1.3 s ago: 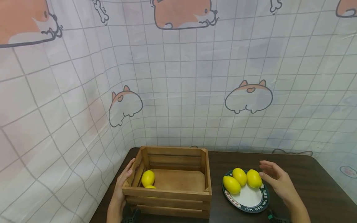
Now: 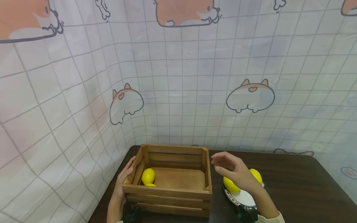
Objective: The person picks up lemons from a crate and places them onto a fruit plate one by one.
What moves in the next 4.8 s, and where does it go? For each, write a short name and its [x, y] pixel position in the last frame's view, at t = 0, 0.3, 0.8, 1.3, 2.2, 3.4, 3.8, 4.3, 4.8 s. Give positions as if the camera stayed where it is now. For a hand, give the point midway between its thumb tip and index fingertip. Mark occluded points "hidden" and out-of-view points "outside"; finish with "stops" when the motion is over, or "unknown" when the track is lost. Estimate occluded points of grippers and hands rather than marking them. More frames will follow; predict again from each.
yellow lemon: [150, 185] [150, 185] [150, 185] [150, 185] [150, 185] hidden hidden hidden [153, 178]
right hand: [212, 161] [198, 158] [176, 153] [160, 153] [149, 169] [149, 186] [149, 188] [150, 187] [151, 174]

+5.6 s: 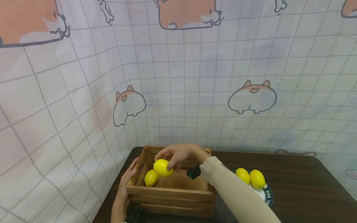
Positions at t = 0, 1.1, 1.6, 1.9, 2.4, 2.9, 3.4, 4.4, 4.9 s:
yellow lemon: [163, 167] [178, 164] [182, 162] [187, 162] [196, 162] [203, 165] [210, 167] [223, 172] [228, 178]
right hand: [161, 164] [175, 160] [181, 159] [185, 158] [193, 158] [201, 159] [209, 161] [221, 166] [227, 172]

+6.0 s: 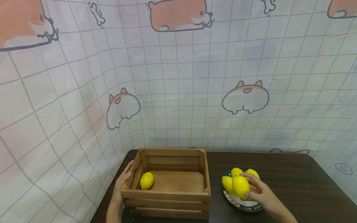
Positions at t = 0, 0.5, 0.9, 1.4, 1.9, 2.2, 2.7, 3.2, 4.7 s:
yellow lemon: [241, 187] [248, 188] [251, 189] [257, 190] [262, 192] [264, 194] [266, 195] [259, 195] [251, 193]
right hand: [238, 179] [246, 180] [248, 181] [253, 183] [259, 185] [260, 187] [261, 188] [255, 188] [252, 189]

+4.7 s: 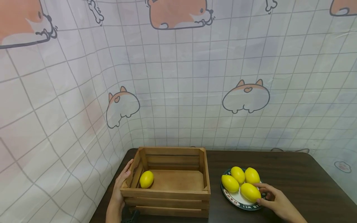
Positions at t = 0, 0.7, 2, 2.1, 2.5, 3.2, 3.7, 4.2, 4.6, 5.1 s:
right hand: [252, 188] [251, 184] [205, 155] [200, 154] [183, 149] [164, 150] [155, 155] [148, 162] [147, 165] [148, 171]

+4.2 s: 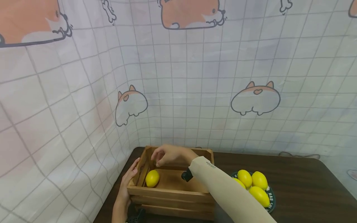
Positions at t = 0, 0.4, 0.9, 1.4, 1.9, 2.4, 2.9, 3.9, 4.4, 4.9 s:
right hand: [155, 161] [154, 164] [154, 170] [154, 172] [154, 175] [153, 178] [158, 178] [159, 177] [158, 175] [160, 172]

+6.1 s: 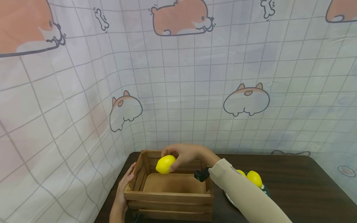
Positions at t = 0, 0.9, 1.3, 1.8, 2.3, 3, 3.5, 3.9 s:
yellow lemon: [166, 164] [180, 163] [186, 164] [191, 165] [196, 164] [207, 164] [215, 165] [221, 168]
right hand: [166, 164] [179, 162] [185, 163] [189, 163] [195, 162] [206, 162] [213, 163] [219, 165]

